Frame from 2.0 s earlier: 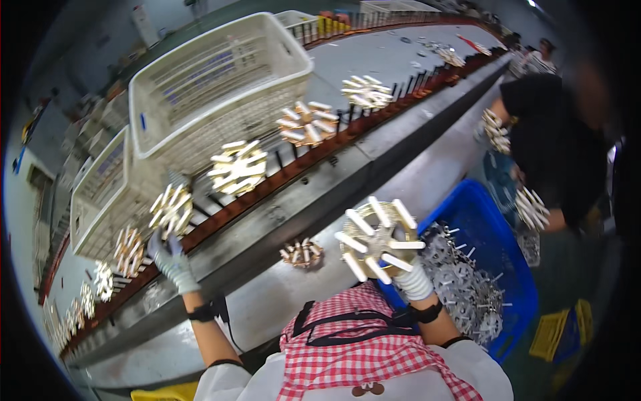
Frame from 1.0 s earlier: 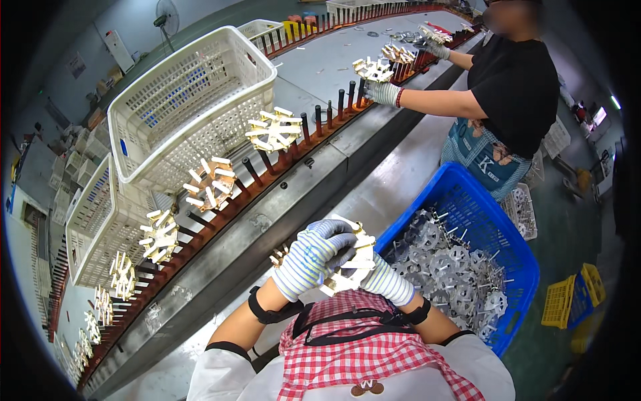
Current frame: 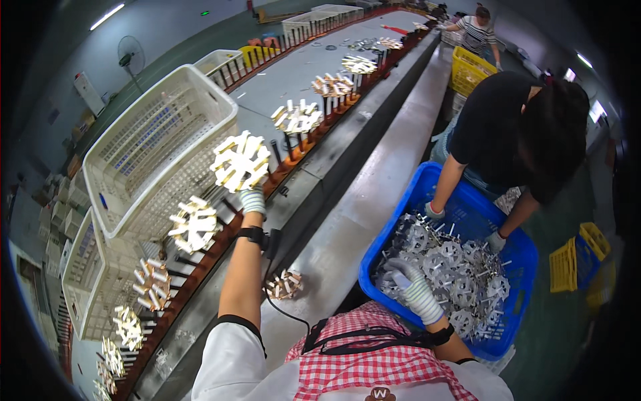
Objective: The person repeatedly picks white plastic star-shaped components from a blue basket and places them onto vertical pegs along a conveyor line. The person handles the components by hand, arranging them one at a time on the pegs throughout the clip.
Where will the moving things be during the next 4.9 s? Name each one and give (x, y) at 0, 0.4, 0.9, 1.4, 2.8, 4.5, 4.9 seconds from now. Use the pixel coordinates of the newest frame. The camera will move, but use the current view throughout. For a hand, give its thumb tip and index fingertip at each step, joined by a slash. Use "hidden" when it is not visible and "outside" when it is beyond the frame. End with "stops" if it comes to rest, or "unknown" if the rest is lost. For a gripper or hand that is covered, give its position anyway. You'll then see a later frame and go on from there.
white star-shaped plastic component: hidden hidden (461, 282) (484, 225) (420, 138) (370, 88) (391, 61)
white star-shaped plastic component: hidden hidden hidden hidden (478, 185) (457, 135) (451, 127)
left hand: (257, 176)/(255, 172) (262, 190)/(253, 188) (338, 216)/(337, 215) (453, 246)/(446, 248) (421, 163)/(413, 164) (378, 101)/(373, 97) (369, 76)/(363, 73)
right hand: (396, 272)/(391, 263) (460, 265)/(457, 264) (461, 284)/(462, 283) (487, 251)/(482, 244) (482, 195)/(478, 193) (466, 136)/(460, 139) (458, 127)/(450, 131)

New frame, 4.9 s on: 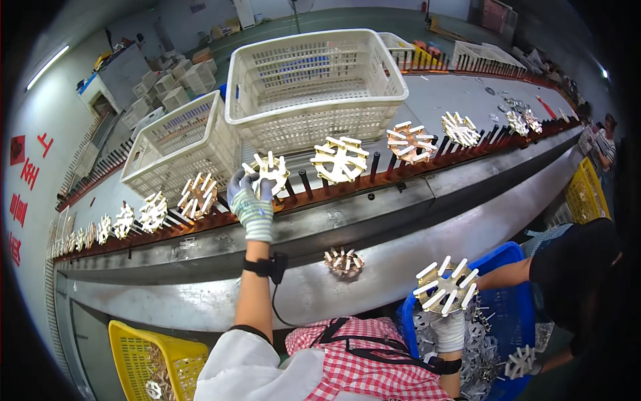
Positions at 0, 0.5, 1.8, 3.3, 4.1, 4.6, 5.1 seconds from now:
white star-shaped plastic component: (446, 286) (467, 256) (555, 160) (491, 88) (570, 69) stops
white star-shaped plastic component: hidden hidden hidden hidden (565, 243) (600, 179) (600, 170)
left hand: (270, 182)/(259, 179) (269, 162)/(253, 163) (514, 192)/(517, 174) (433, 106)/(426, 100) (499, 129)/(490, 135) (580, 207)/(576, 208) (580, 201)/(578, 197)
right hand: (450, 298)/(443, 289) (463, 276)/(456, 263) (526, 217)/(518, 210) (567, 239)/(562, 238) (551, 261)/(548, 262) (576, 240)/(573, 238) (564, 303)/(564, 303)

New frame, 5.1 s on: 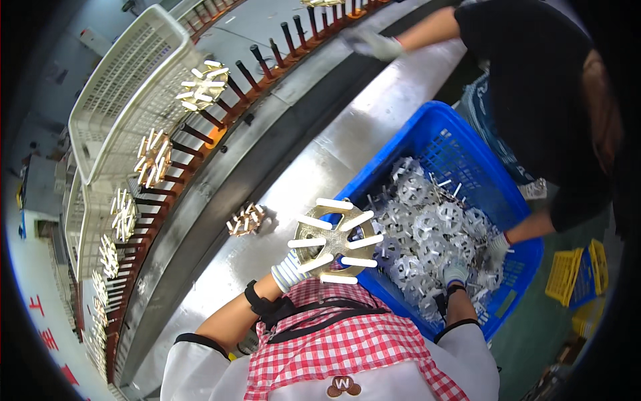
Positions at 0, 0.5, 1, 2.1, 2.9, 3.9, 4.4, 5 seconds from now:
white star-shaped plastic component: (335, 241) (342, 206) (328, 105) (254, 37) stops
white star-shaped plastic component: hidden hidden hidden (407, 66) (378, 97) (457, 15) (494, 13) outside
left hand: (328, 258)/(332, 244) (332, 233)/(335, 213) (321, 144)/(322, 131) (368, 124)/(359, 111) (351, 115)/(351, 121) (432, 61)/(435, 49) (454, 36)/(455, 25) (502, 39)/(499, 27)
right hand: (449, 266)/(454, 261) (456, 267)/(461, 261) (474, 251)/(477, 244) (410, 113)/(409, 111) (387, 118)/(385, 115) (442, 76)/(432, 69) (463, 58)/(464, 44) (492, 40)/(481, 33)

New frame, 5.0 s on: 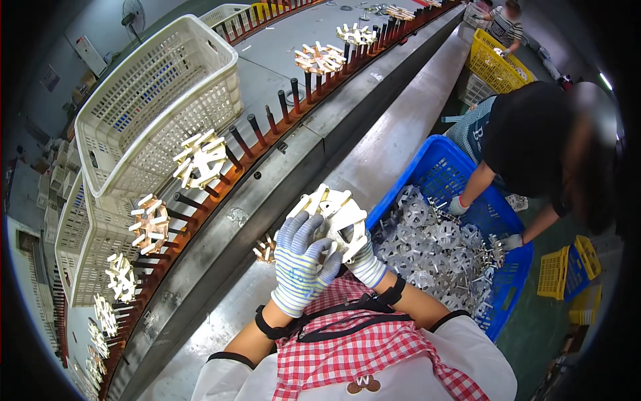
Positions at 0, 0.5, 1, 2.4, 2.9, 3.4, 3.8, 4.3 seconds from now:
white star-shaped plastic component: (329, 223) (379, 166) (402, 119) (202, 139) (272, 73) stops
white star-shaped plastic component: hidden hidden hidden (397, 118) (413, 88) (434, 78) (445, 53) (453, 46)
left hand: (336, 256)/(328, 241) (372, 202)/(363, 189) (326, 173)/(313, 157) (217, 147)/(206, 140) (358, 114)/(350, 109) (436, 92)/(432, 86) (428, 61)/(428, 62) (436, 51)/(434, 52)
right hand: (345, 224)/(333, 207) (355, 200)/(345, 184) (362, 177)/(372, 153) (401, 116)/(401, 117) (425, 92)/(418, 95) (434, 96)/(425, 89) (459, 51)/(448, 52) (458, 40)/(452, 40)

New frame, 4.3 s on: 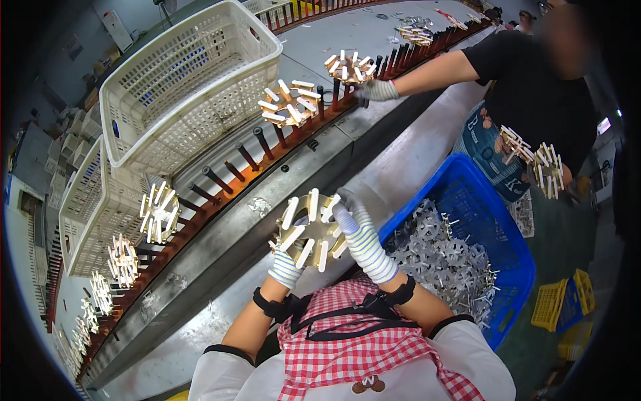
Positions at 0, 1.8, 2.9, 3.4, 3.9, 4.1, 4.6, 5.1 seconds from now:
white star-shaped plastic component: (312, 230) (216, 143) (216, 143) (216, 143) (216, 143) (216, 143) hidden hidden
white star-shaped plastic component: hidden (445, 101) (477, 62) (393, 36) (367, 42) (362, 49) (400, 29) (400, 29)
copper-tinted star-shaped component: (242, 278) (242, 278) (242, 278) (242, 278) (441, 91) (444, 87) (464, 55) (470, 23)
left hand: (295, 222)/(309, 209) (363, 153)/(355, 143) (434, 106)/(430, 102) (359, 68)/(351, 60) (341, 74)/(331, 73) (337, 88)/(327, 84) (444, 95)/(440, 85) (445, 45)/(438, 34)
right hand: (336, 209)/(340, 192) (428, 139)/(422, 132) (468, 89)/(454, 91) (464, 84)/(453, 86) (423, 116)/(418, 119) (424, 114)/(419, 115) (466, 73)/(456, 73) (487, 57)/(477, 56)

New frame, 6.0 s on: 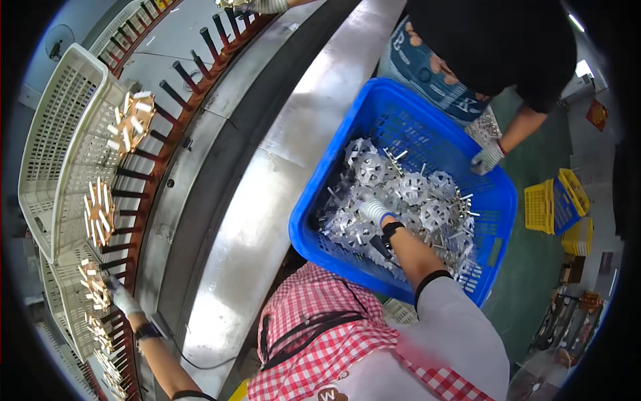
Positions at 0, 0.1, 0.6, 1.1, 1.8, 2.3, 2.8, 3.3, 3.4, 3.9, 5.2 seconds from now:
copper-tinted star-shaped component: (94, 284) (50, 288) (50, 288) (50, 288) (50, 288) (50, 288) (50, 288) (50, 288) (50, 288) hidden hidden
white star-shaped plastic component: hidden hidden (334, 173) (394, 123) (354, 80) (331, 40) outside outside (266, 6) (130, 130) (158, 66)
white star-shaped plastic component: hidden hidden hidden hidden hidden (410, 179) (361, 54) (342, 32) (359, 22) outside outside
white star-shaped plastic component: hidden hidden hidden (226, 1) (226, 1) (226, 1) (226, 1) (226, 1) (226, 1) (226, 1) outside
left hand: (113, 278)/(108, 275) (129, 285)/(120, 284) (280, 250)/(281, 240) (372, 218)/(368, 194) (328, 173)/(318, 157) (303, 121)/(296, 111) (299, 52)/(288, 47) (287, 46)/(275, 43) (243, 51)/(228, 50) (133, 162)/(121, 165) (239, 14)/(231, 14)
right hand: (356, 203)/(358, 199) (341, 196)/(344, 191) (341, 181)/(341, 177) (379, 200)/(369, 181) (375, 203)/(379, 204) (416, 173)/(415, 176) (346, 84)/(348, 64) (336, 49)/(331, 35) (341, 30)/(337, 24) outside (236, 33)/(231, 30)

